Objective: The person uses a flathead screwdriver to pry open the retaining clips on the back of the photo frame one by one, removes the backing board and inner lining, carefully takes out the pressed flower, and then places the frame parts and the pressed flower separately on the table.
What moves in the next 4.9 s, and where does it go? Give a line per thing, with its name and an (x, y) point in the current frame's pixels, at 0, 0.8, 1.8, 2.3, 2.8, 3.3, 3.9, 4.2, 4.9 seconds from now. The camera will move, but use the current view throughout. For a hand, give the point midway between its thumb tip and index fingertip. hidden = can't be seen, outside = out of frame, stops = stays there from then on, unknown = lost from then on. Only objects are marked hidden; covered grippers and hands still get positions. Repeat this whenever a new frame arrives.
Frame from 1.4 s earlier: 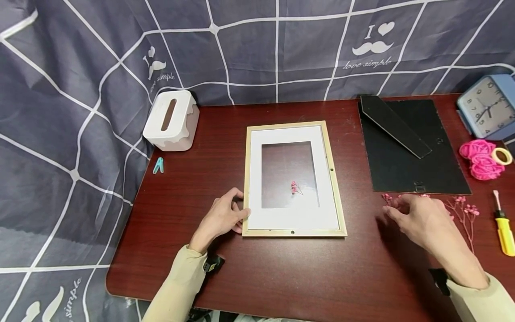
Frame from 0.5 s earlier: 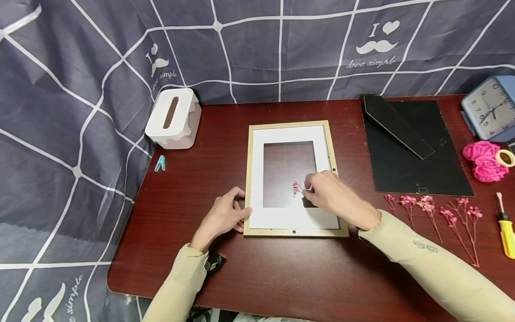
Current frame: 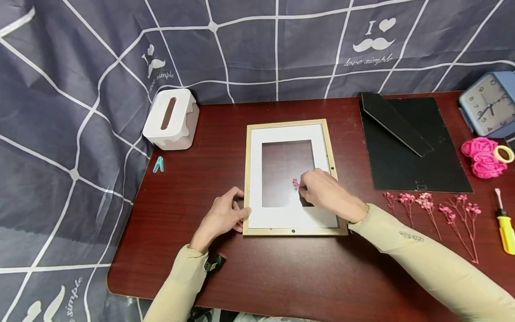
small pink pressed flower sprig: (297, 184) (318, 182) (379, 201) stops
left hand: (251, 205) (251, 205) (251, 205) (251, 205) (251, 204) (250, 201) (263, 208) (264, 208) (267, 210)
right hand: (309, 193) (325, 190) (385, 215) (386, 214) (360, 218) (343, 221) (341, 217) stops

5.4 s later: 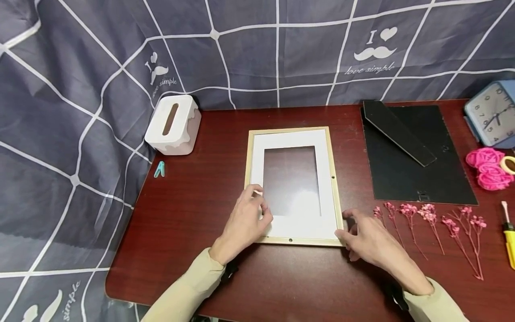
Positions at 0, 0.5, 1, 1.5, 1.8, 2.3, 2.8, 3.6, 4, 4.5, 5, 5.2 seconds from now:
white photo mat: (291, 182) (291, 182) (291, 182) (291, 181) (291, 179) (286, 177) (251, 152) (224, 149) stops
light wooden photo frame: (292, 184) (292, 184) (292, 184) (292, 184) (292, 184) (292, 184) (292, 189) (308, 197) stops
clear plastic sheet: (292, 183) (292, 183) (292, 183) (292, 183) (292, 183) (292, 183) (301, 188) (308, 197) stops
left hand: (266, 213) (268, 217) (270, 216) (265, 200) (255, 197) (251, 228) (218, 207) (189, 189) stops
right hand: (342, 223) (342, 223) (342, 223) (342, 223) (342, 224) (341, 227) (344, 232) (362, 244) stops

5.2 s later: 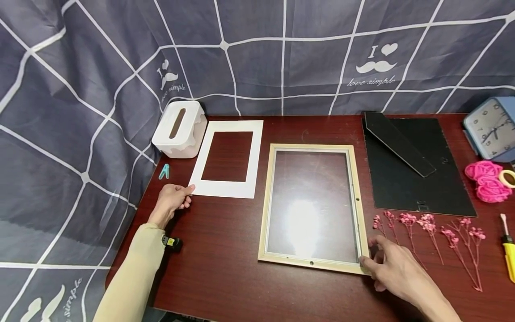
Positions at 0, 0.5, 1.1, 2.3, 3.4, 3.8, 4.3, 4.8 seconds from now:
light wooden photo frame: (313, 205) (313, 205) (313, 205) (313, 205) (313, 217) (312, 219) (309, 219) (303, 230)
clear plastic sheet: (312, 205) (312, 205) (312, 205) (312, 205) (313, 217) (318, 216) (321, 217) (347, 203)
left hand: (195, 191) (196, 192) (195, 193) (201, 194) (275, 236) (276, 239) (273, 237) (261, 255)
right hand: (365, 252) (365, 252) (364, 253) (361, 249) (370, 263) (374, 259) (370, 256) (422, 237)

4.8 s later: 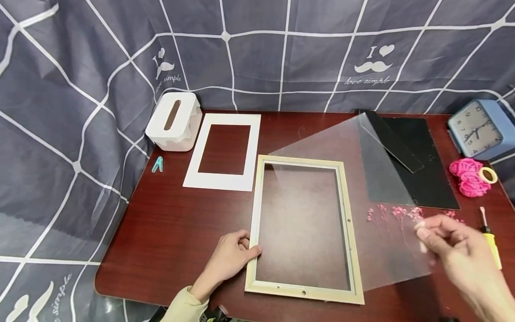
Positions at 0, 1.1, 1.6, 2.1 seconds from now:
light wooden photo frame: (303, 224) (302, 241) stops
clear plastic sheet: (344, 198) (329, 124) (313, 136) (309, 142)
left hand: (261, 249) (251, 271) stops
right hand: (416, 228) (367, 97) (352, 106) (338, 115)

